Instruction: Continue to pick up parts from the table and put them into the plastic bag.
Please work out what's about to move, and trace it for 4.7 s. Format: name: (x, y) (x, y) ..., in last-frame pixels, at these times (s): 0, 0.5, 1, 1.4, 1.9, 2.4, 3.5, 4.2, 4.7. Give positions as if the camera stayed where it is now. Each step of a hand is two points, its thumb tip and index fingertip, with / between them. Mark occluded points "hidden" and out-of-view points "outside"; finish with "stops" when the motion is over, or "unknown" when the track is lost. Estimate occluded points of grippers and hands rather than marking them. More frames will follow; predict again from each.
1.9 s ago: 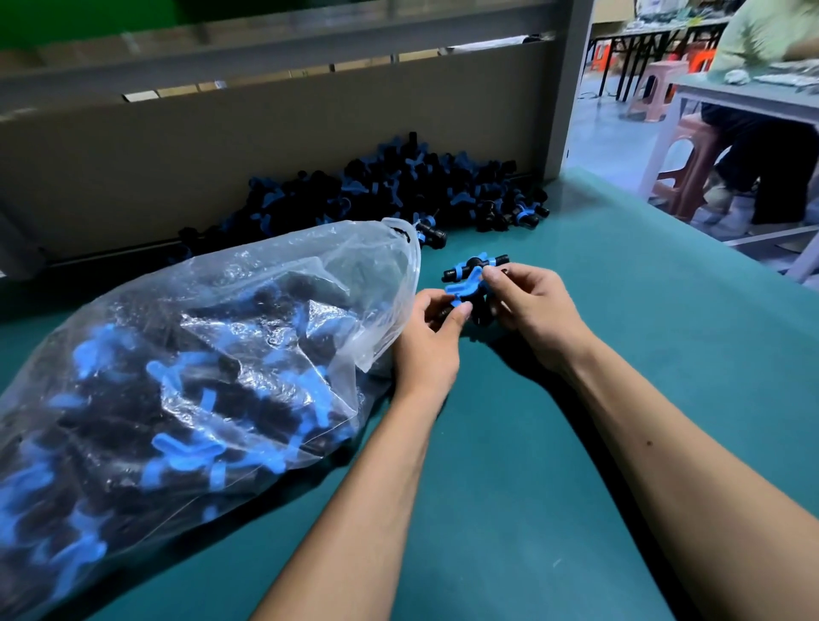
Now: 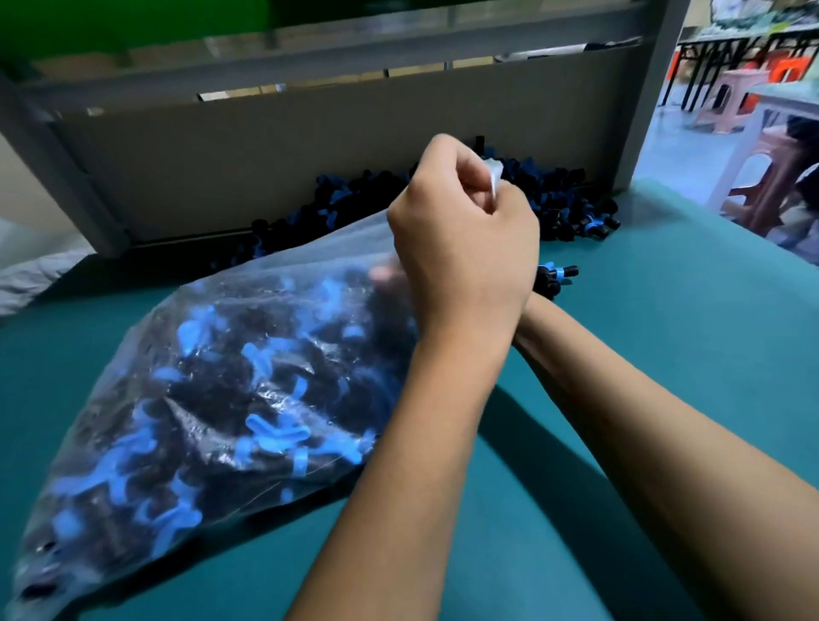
clear plastic bag of valves: (243, 391) (265, 375) (287, 366) stops
black valve with blue handle: (550, 277) (549, 288) (548, 299) (530, 295) (543, 301) (543, 302) (577, 273) (392, 284) hidden
left hand: (480, 197)/(479, 198) (496, 261)/(496, 239) (548, 311)/(540, 312) (527, 308)/(541, 317) (541, 303)/(547, 297) (532, 306)/(526, 314) (530, 310)/(537, 333) (535, 356)/(502, 337) (546, 351)/(514, 332)

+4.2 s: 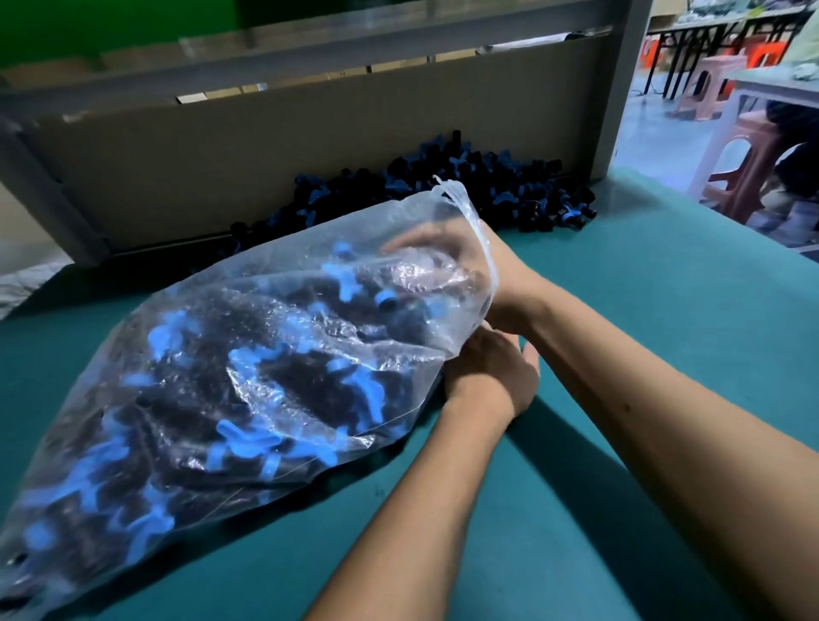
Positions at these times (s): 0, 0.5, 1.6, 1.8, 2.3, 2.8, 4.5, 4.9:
black valve with blue handle: hidden hidden (532, 267) (520, 280) (514, 291) (528, 286) hidden hidden
left hand: (513, 346)/(482, 329) (524, 341)/(493, 324) (508, 287)/(511, 287) (502, 295)/(507, 294) (496, 291)/(487, 289) (499, 290)/(498, 290) unknown
right hand: (411, 286)/(396, 257) (434, 254)/(434, 258) (540, 280)/(546, 280) (538, 277)/(534, 292) (531, 287)/(530, 287) (546, 284)/(561, 268) unknown

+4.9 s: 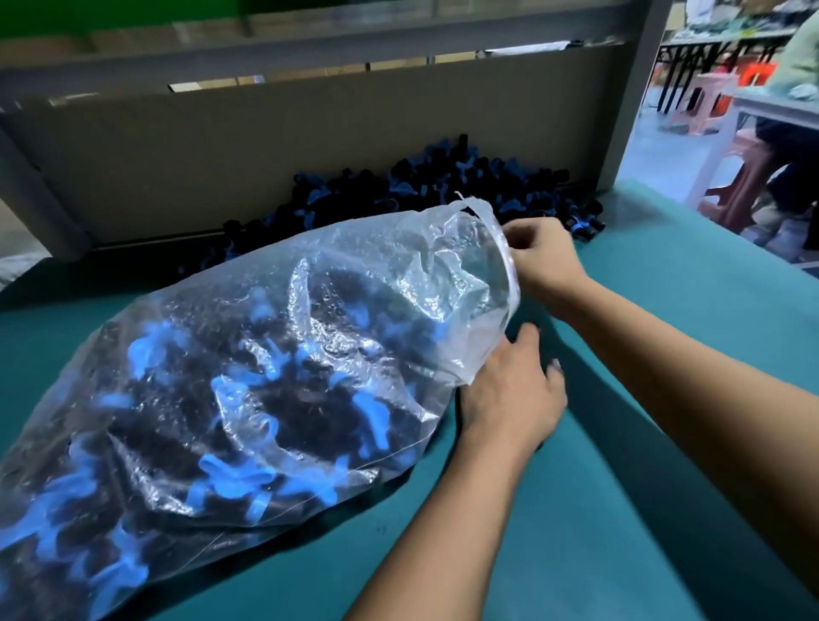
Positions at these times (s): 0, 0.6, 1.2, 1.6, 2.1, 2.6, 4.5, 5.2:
clear plastic bag of valves: (256, 391) (256, 391) (256, 391) (256, 391) (256, 391) (256, 391) (227, 405) (239, 411)
black valve with blue handle: hidden (505, 247) (519, 308) (510, 310) (527, 306) (532, 302) hidden hidden
black valve with blue handle: hidden (531, 251) (558, 306) (574, 307) (561, 340) (561, 340) (608, 297) (521, 312)
left hand: (552, 361)/(532, 342) (554, 351)/(532, 333) (494, 311)/(485, 310) (481, 299)/(487, 311) (518, 297)/(500, 304) (511, 296)/(485, 310) (510, 274)/(504, 270) (522, 321)/(506, 332)
right hand: (493, 255)/(481, 256) (506, 272)/(511, 235) (536, 338)/(531, 297) (565, 305)/(557, 275) (544, 307)/(545, 305) (553, 301)/(559, 297) (513, 287)/(507, 281) (529, 344)/(543, 327)

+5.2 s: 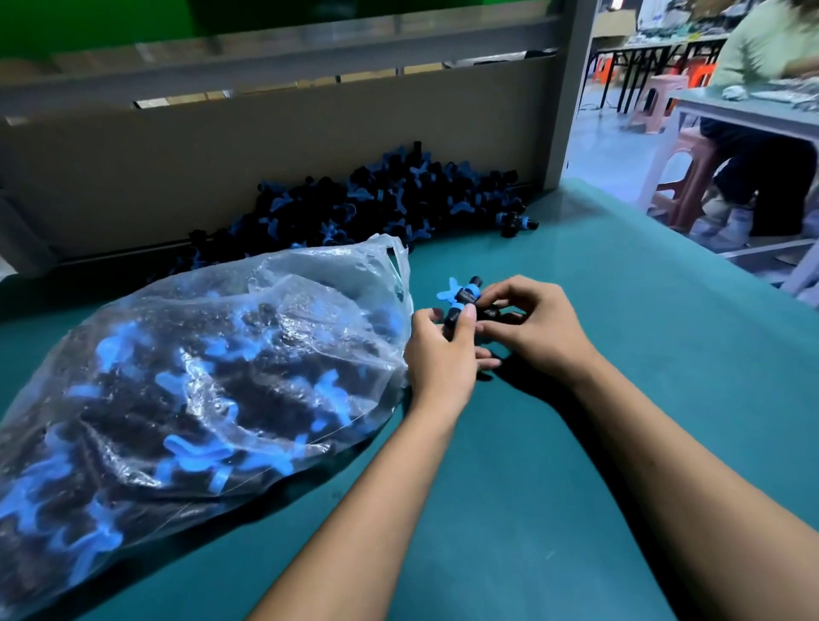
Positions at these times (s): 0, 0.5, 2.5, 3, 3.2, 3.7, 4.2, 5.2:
clear plastic bag of valves: (205, 403) (205, 403) (174, 408) (161, 417) (166, 413) (202, 391) (217, 384) (192, 405)
black valve with blue handle: (462, 301) (467, 308) (439, 283) hidden hidden hidden hidden hidden
black valve with blue handle: (514, 223) (514, 223) (514, 223) (514, 223) (514, 223) (512, 222) (494, 239) (458, 298)
left hand: (463, 309)/(451, 320) (452, 315)/(457, 311) (394, 284)/(385, 236) (400, 248)/(403, 227) (424, 252)/(428, 232) (394, 321)/(403, 309) (396, 327)/(402, 318) (443, 317)/(433, 304)
right hand: (470, 329)/(481, 313) (482, 309)/(483, 306) (461, 304)/(460, 298) unknown

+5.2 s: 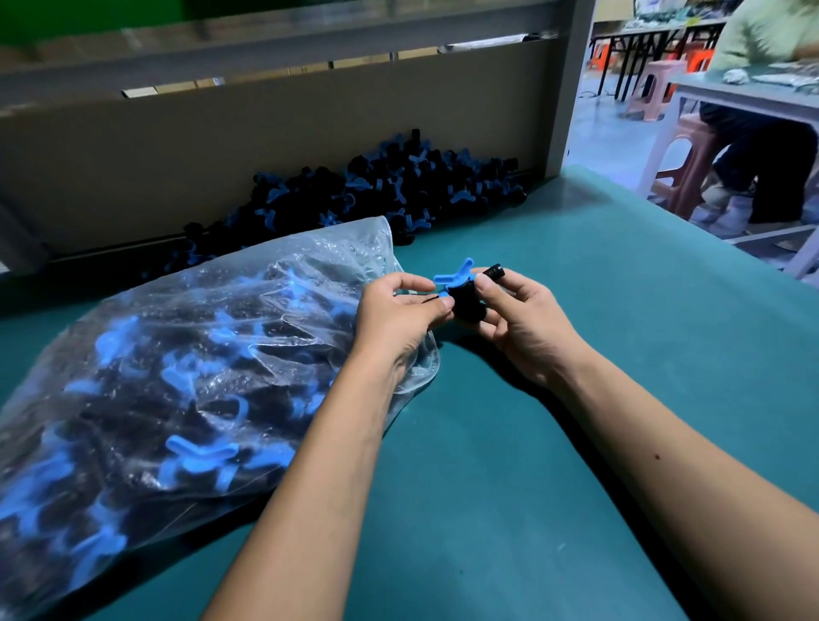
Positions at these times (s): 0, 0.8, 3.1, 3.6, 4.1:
left hand: (447, 308)/(437, 294) (427, 280)/(426, 283) (433, 286)/(415, 304) (412, 301)/(404, 310) (411, 303)/(404, 316)
right hand: (473, 279)/(459, 280) (502, 267)/(503, 263) (418, 300)/(405, 292) (425, 251)/(409, 233) (424, 270)/(437, 261)

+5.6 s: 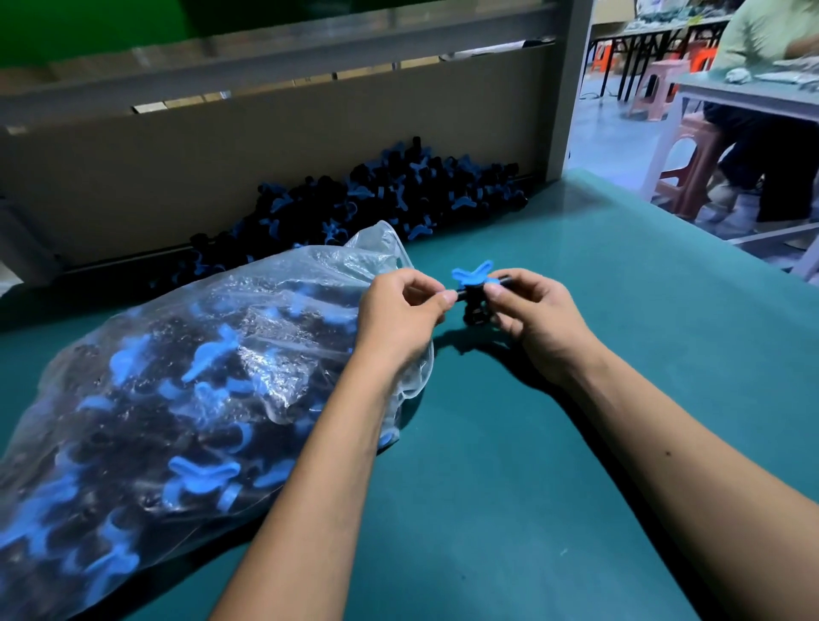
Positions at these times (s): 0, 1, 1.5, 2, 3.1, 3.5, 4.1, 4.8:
clear plastic bag of valves: (205, 410) (201, 408) (161, 426) (183, 416) (188, 408) (193, 417) stops
black valve with blue handle: (476, 289) (482, 266) hidden hidden hidden hidden hidden hidden
black valve with blue handle: hidden hidden hidden hidden (444, 273) (469, 298) (467, 288) (455, 286)
left hand: (449, 298)/(444, 299) (416, 287)/(406, 270) (436, 220)/(413, 238) (404, 304)/(395, 307) (397, 316)/(398, 319) (447, 293)/(448, 294) (429, 295)/(427, 292) (417, 281)/(420, 297)
right hand: (486, 288)/(487, 284) (506, 268)/(489, 283) unknown

